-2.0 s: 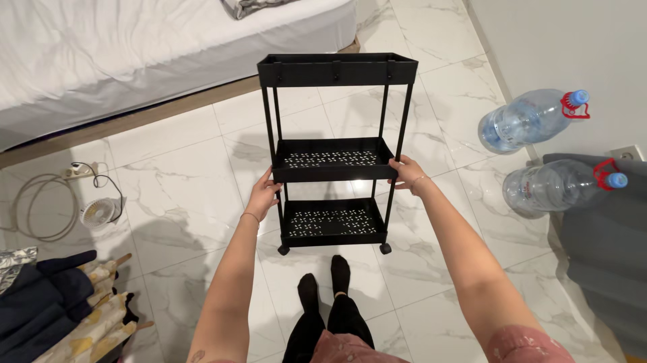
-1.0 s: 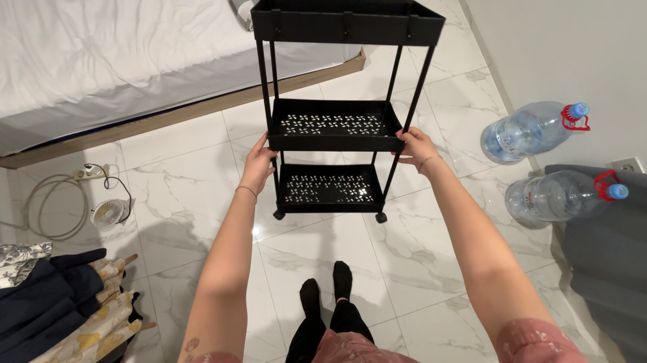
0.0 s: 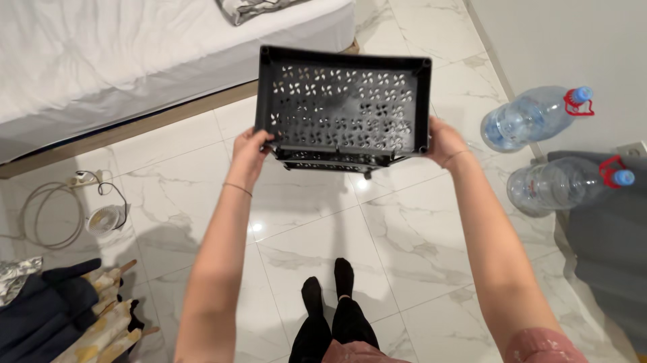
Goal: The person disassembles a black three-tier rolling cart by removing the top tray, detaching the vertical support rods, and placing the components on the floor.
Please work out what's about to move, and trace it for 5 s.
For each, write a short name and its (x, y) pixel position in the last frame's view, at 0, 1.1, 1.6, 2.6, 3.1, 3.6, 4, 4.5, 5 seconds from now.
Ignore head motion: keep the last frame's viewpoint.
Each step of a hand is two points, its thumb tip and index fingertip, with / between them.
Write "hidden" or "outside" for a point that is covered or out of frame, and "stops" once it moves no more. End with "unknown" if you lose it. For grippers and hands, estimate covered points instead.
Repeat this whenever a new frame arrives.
black three-tier rolling cart: (342, 113) (326, 149) (322, 145) (331, 145) stops
left hand: (268, 135)/(270, 129) (281, 173)/(280, 165) (280, 170)/(279, 162) (260, 283)/(239, 272) (254, 326)/(235, 315) (245, 349)/(227, 337) (257, 358)/(239, 339) (259, 355)/(242, 338) (260, 355)/(245, 337)
right hand: (428, 119)/(414, 118) (380, 174)/(381, 158) (375, 167)/(377, 152) (399, 245)/(401, 233) (394, 341)/(396, 334) (398, 327)/(395, 317) (390, 349)/(391, 342) (385, 334)/(384, 327) (392, 337)/(391, 330)

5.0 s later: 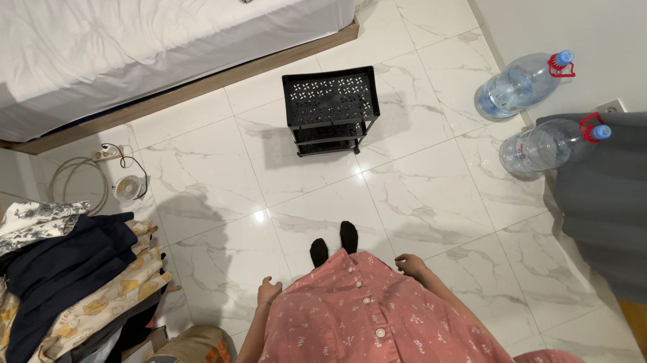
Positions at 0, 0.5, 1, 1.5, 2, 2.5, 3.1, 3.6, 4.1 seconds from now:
left hand: (284, 278)/(270, 268) (288, 275)/(272, 266) (291, 275)/(277, 264) (303, 285)/(301, 286) (301, 292)/(304, 291) (293, 289)/(292, 291) (329, 140)/(328, 132) (337, 134)/(337, 129) (336, 137)/(336, 132)
right hand: (392, 261)/(391, 258) (388, 261)/(388, 259) (390, 260)/(389, 257) (378, 277)/(375, 275) (379, 291)/(377, 290) (397, 289)/(395, 289) (367, 131)/(367, 122) (367, 134)/(369, 127) (366, 137)/(368, 131)

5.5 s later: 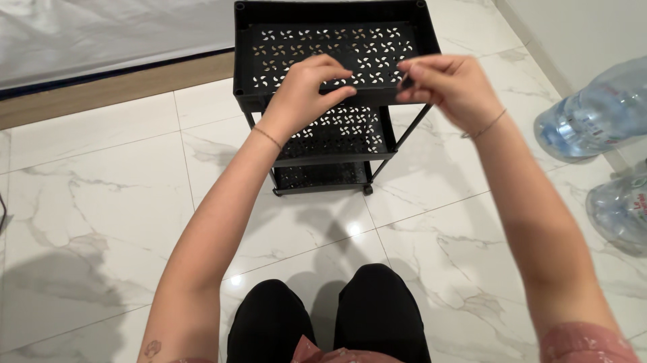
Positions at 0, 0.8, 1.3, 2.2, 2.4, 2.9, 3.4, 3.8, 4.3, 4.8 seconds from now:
small black plastic hook: (405, 81) (314, 186) (317, 237) (314, 224) (317, 228) (317, 233) stops
small black plastic hook: hidden (343, 98) (344, 86) (337, 225) (335, 227) (325, 230) stops
small black plastic hook: hidden (265, 93) (265, 93) (265, 93) (265, 93) (265, 93) (258, 95) (253, 96) (313, 187) (344, 246)
left hand: (353, 90)/(351, 74) (312, 191)/(315, 184) (322, 233)/(319, 235) (317, 223)/(314, 218) (321, 227)/(316, 222) (302, 205)/(296, 199) (245, 81)/(243, 68) (249, 99)/(249, 92) (243, 94)/(244, 86) (242, 98)/(243, 89)
right hand: (416, 71)/(405, 68) (340, 109)/(343, 86) (345, 82)/(351, 73) (337, 224)/(338, 221) (334, 225)/(333, 222) (319, 200)/(318, 191) (248, 99)/(249, 81) (256, 103)/(263, 91) (317, 186)/(316, 178) (343, 246)/(343, 244)

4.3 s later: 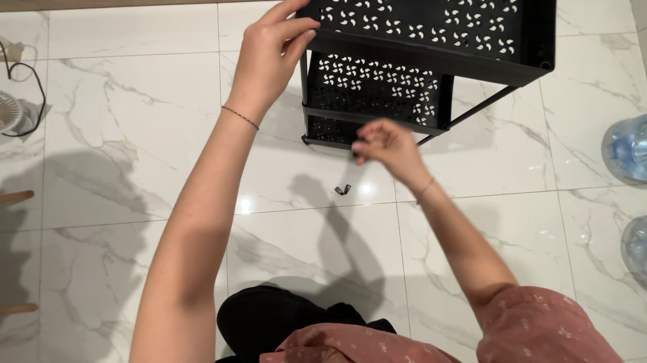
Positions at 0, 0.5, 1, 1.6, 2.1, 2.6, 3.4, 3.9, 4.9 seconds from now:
black three-tier rolling cart: (396, 66) (396, 66) (396, 66) (396, 66) (401, 54) (410, 48) (413, 55) (412, 53) (427, 59)
small black plastic hook: (359, 147) (364, 206) (362, 210) (369, 205) stops
left hand: (312, 32)/(315, 23) (310, 37)/(314, 27) (312, 35)/(317, 26) (308, 27)/(315, 15) (322, 49)/(311, 23) (316, 46)/(317, 44) (320, 52)/(320, 48) (327, 54)/(323, 40) (403, 113)/(399, 86)
right hand: (361, 146)/(362, 137) (363, 205)/(364, 203) (364, 204)/(360, 202) (390, 166)/(391, 149) (462, 53)/(472, 28) (313, 35)/(328, 29) (312, 31)/(337, 38) (319, 35)/(340, 38) (389, 80)/(420, 97)

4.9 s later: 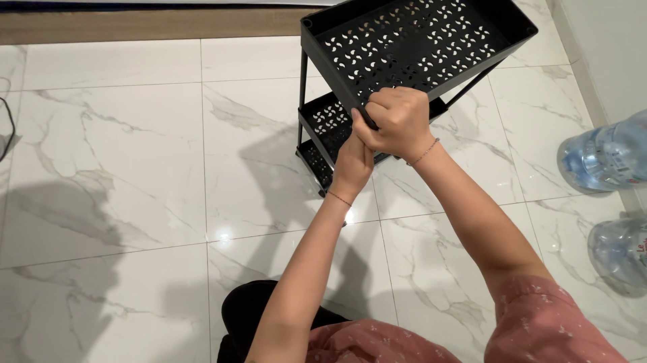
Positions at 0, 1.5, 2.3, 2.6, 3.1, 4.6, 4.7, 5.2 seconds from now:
black three-tier rolling cart: (389, 91) (380, 88) (407, 104) (401, 100) (396, 98) (371, 94) (371, 90) (377, 91)
left hand: (371, 137)/(366, 114) (327, 96)/(303, 74) (347, 111)/(344, 106) (341, 103)/(338, 102) (334, 98)/(334, 93) (403, 140)/(398, 134) (383, 142)/(376, 129) (308, 89)/(301, 72)
right hand: (356, 109)/(383, 123) (409, 126)/(427, 118) (329, 104)/(371, 109) (323, 91)/(368, 100) (327, 97)/(358, 92) (384, 108)/(421, 125) (383, 108)/(420, 123) (294, 72)/(330, 75)

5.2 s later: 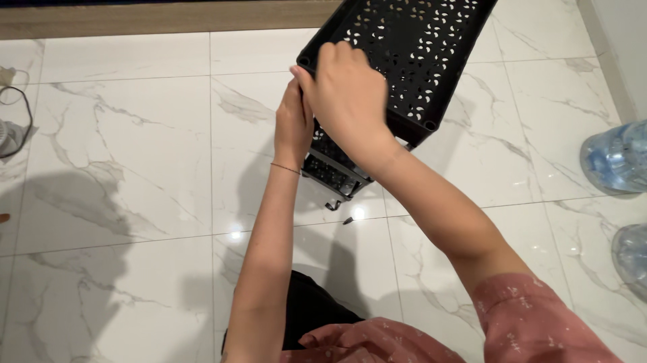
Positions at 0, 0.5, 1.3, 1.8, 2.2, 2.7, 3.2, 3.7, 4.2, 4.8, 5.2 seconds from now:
black three-tier rolling cart: (379, 89) (378, 91) (370, 81) (372, 89) (373, 82) (373, 80) (386, 84) (391, 85) (392, 82) (393, 84) (387, 84)
left hand: (311, 87)/(303, 70) (315, 88)/(306, 92) (393, 145)/(392, 125) (285, 42)/(251, 14) (279, 47)/(283, 43) (292, 83)/(294, 78) (318, 107)/(319, 102) (322, 110)/(306, 83) (327, 110)/(308, 83) (332, 108)/(314, 82) (353, 126)/(350, 108)
right hand: (294, 71)/(330, 73) (283, 67)/(323, 80) (405, 107)/(428, 109) (442, 130)/(444, 116) (477, 100)/(472, 89) (507, 71)/(499, 63) (346, 99)/(363, 63) (306, 91)/(342, 98) (311, 89)/(345, 98) (315, 87)/(352, 98) (337, 103)/(381, 107)

